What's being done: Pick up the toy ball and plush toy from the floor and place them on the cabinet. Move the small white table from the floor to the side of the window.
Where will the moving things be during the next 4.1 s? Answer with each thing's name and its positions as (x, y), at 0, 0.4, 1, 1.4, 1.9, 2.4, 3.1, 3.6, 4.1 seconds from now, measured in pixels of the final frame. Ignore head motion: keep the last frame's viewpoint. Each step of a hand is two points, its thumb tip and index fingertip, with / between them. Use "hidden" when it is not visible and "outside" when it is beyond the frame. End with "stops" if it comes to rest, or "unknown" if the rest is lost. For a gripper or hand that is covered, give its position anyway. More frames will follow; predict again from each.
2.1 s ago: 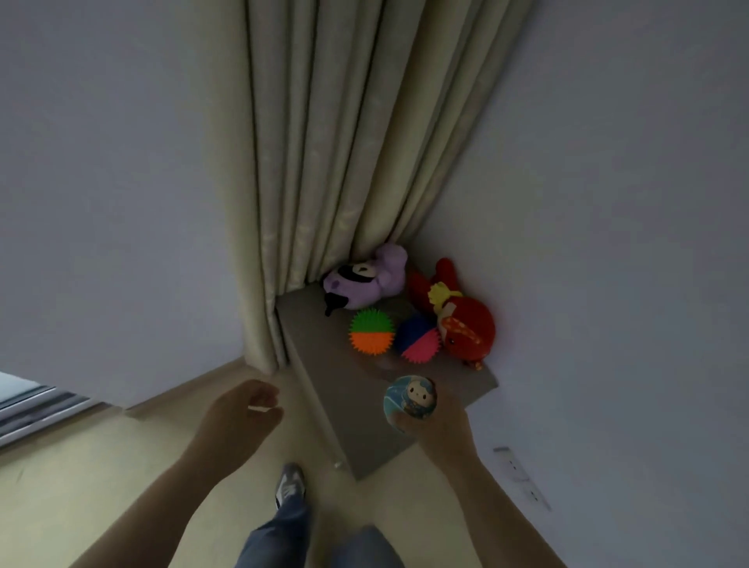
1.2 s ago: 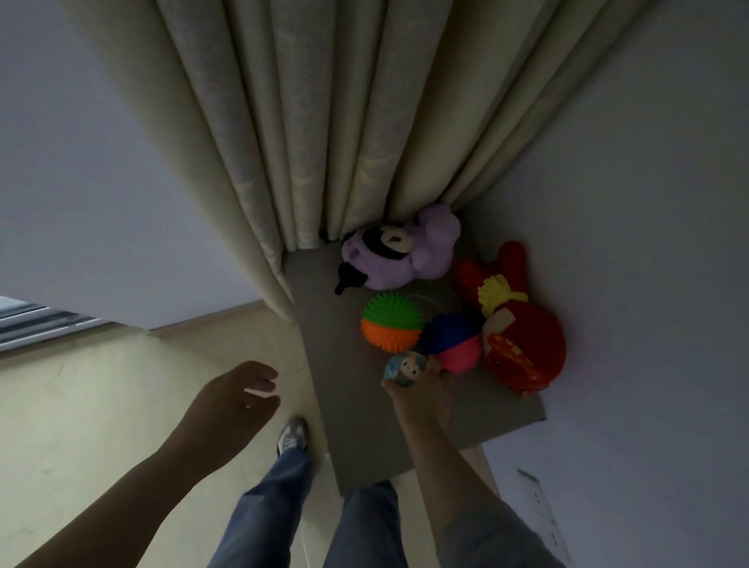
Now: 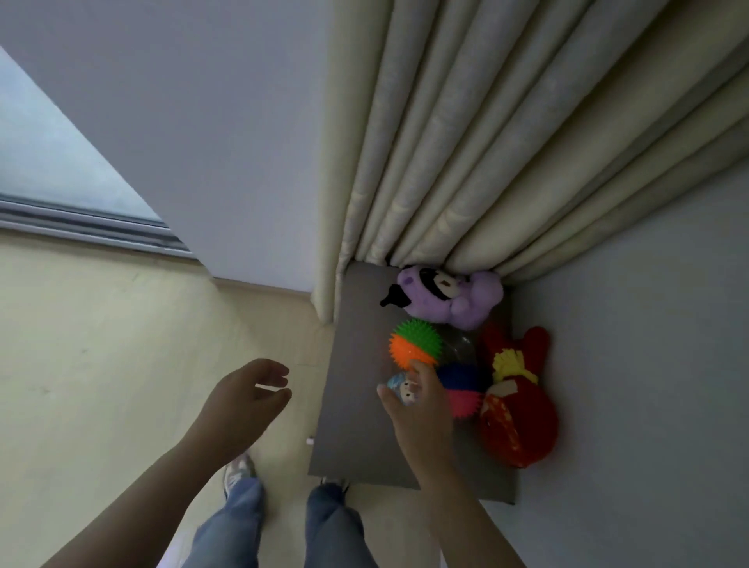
left hand: (286, 390)/(289, 374) (93, 506)/(95, 480) unknown
right hand: (378, 386)/(404, 362) (173, 430)/(186, 380) unknown

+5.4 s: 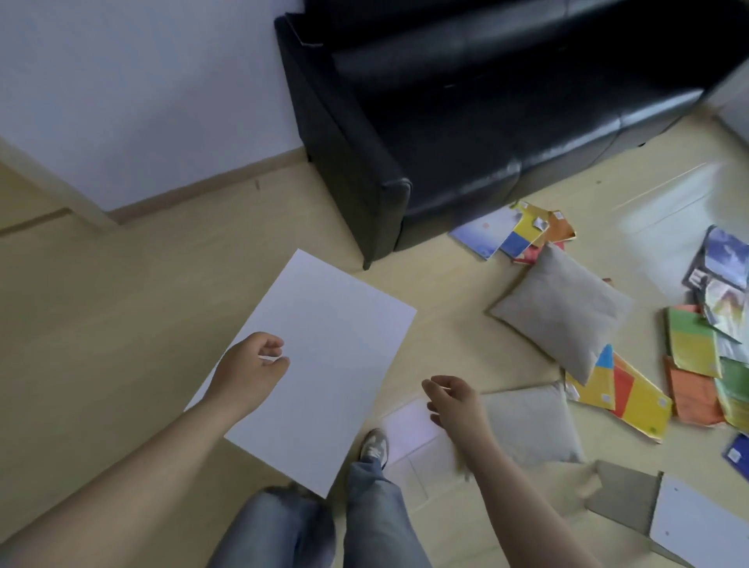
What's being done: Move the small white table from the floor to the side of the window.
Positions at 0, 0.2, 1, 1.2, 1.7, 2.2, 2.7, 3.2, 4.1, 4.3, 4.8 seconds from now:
small white table with wooden legs: (310, 365) (310, 365) (313, 378) (312, 378) (313, 386) (314, 411) (364, 468) (515, 536) outside outside outside
left hand: (285, 356)/(285, 343) (270, 343)/(267, 332) (264, 320)/(249, 323) (266, 322)/(252, 329) (267, 328)/(242, 337) (240, 340)/(209, 357) (299, 417)/(270, 417) (553, 492)/(490, 460) outside outside outside
right hand: (422, 380)/(427, 382) (406, 373)/(411, 378) (358, 362)/(381, 373) (360, 365)/(371, 377) (364, 368)/(365, 389) (385, 410)/(392, 441) (474, 557)/(480, 567) outside outside outside outside

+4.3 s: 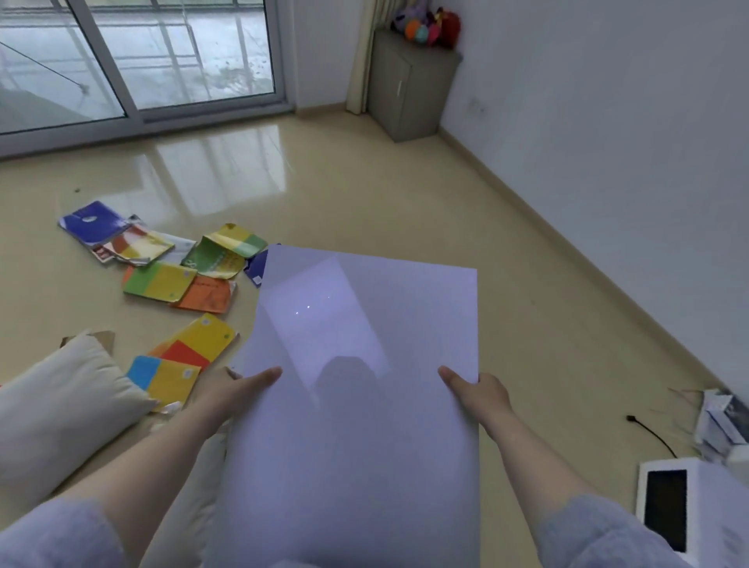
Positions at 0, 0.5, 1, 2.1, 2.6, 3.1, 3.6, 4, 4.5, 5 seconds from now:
small white table with wooden legs: (357, 404) (398, 295) (397, 194) (332, 81) (290, 44) (244, 26) (167, 16) (110, 8) outside outside
left hand: (285, 371)/(254, 391) (344, 264)/(315, 279) (351, 166)/(335, 189) (295, 67)/(281, 78) (254, 33)/(242, 44) (210, 15)/(209, 41) (128, 3)/(130, 39) outside/(74, 35) outside/(2, 9) outside
right hand: (439, 367)/(457, 382) (459, 278)/(472, 296) (445, 178)/(457, 198) (358, 64)/(371, 82) (313, 31)/(325, 46) (256, 8)/(268, 23) outside/(189, 5) outside outside outside

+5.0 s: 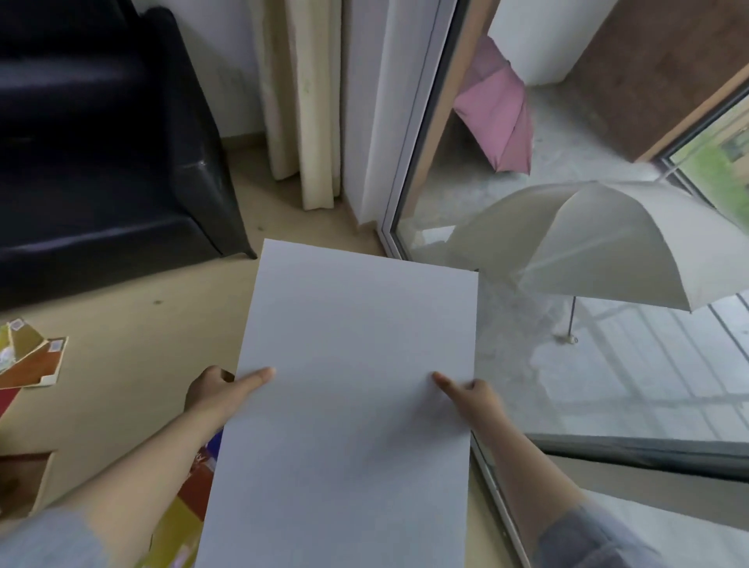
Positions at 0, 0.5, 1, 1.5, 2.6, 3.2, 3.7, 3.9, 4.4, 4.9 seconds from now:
small white table with wooden legs: (349, 404) (342, 316) (333, 275) (326, 261) (326, 266) (322, 259) (328, 263) (330, 261) (326, 259) (325, 255)
left hand: (273, 367)/(239, 392) (287, 286)/(262, 308) (290, 253)/(265, 263) (288, 238)/(267, 246) (289, 281)/(278, 279) (311, 303)/(280, 322) (336, 281)/(289, 302) (341, 274)/(292, 298) (338, 272)/(283, 283) (324, 273)/(274, 252)
right hand: (435, 373)/(455, 397) (409, 299)/(425, 318) (389, 264)/(405, 278) (377, 255)/(390, 266) (362, 253)/(388, 242) (351, 243)/(363, 225) (349, 227)/(354, 195) (345, 241)/(346, 201) (349, 240)/(359, 209) (353, 247)/(381, 226)

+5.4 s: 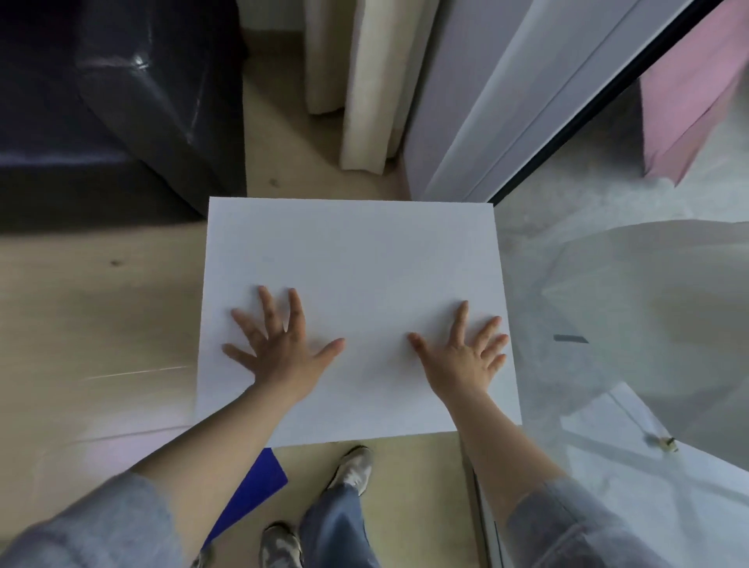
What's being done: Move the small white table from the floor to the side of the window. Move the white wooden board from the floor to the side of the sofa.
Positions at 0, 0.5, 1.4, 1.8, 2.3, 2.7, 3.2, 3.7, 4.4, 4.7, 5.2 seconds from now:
small white table with wooden legs: (355, 316) (355, 277) (388, 308) (387, 324) (385, 334) (392, 331) (405, 238) stops
blue book with a ribbon logo: (252, 490) (252, 490) (252, 490) (252, 490) (252, 490) (252, 490) (252, 490) (252, 490) (252, 490) (252, 490) (213, 484)
left hand: (348, 341)/(296, 286) (359, 285)/(314, 219) (336, 305)/(340, 222) (329, 315)/(362, 239) (318, 313)/(365, 245) (336, 304)/(377, 246) (300, 347)/(322, 315) (99, 551)/(123, 500) outside (134, 567)/(134, 541) (199, 495)/(174, 463)
right hand: (411, 331)/(468, 304) (415, 281)/(454, 247) (391, 335)/(448, 327) (372, 365)/(431, 379) (352, 372)/(408, 397) (361, 369)/(413, 399) (350, 417)/(391, 418) outside/(264, 528) outside (209, 538)/(225, 516) (229, 480)/(255, 448)

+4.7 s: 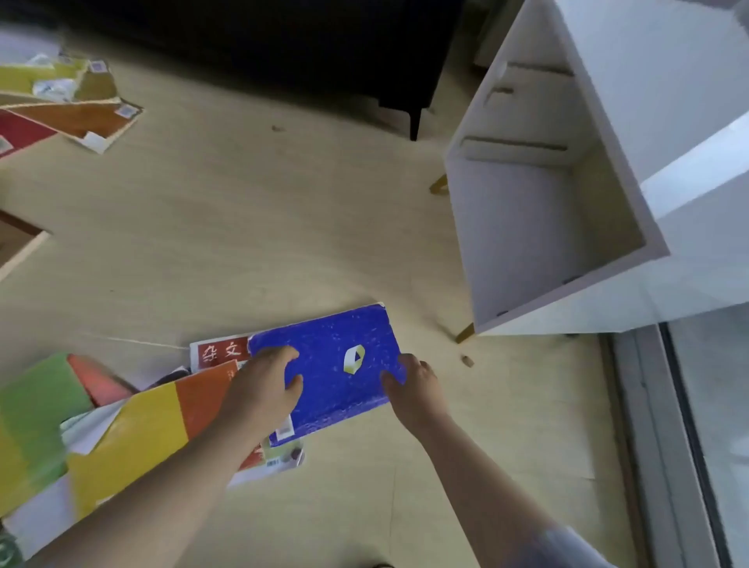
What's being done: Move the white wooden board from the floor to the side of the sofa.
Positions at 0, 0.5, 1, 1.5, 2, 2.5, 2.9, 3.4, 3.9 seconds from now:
blue book with a ribbon logo: (331, 370) (324, 372) (221, 437) stops
yellow and red-brown book: (152, 433) (152, 433) (54, 483) outside stops
left hand: (300, 372)/(296, 349) (320, 370)/(299, 327) (236, 403)/(197, 379) (233, 398)/(224, 381) unknown
right hand: (387, 371)/(397, 361) (355, 365)/(384, 342) (277, 423)/(289, 399) (298, 398)/(303, 384) outside unknown

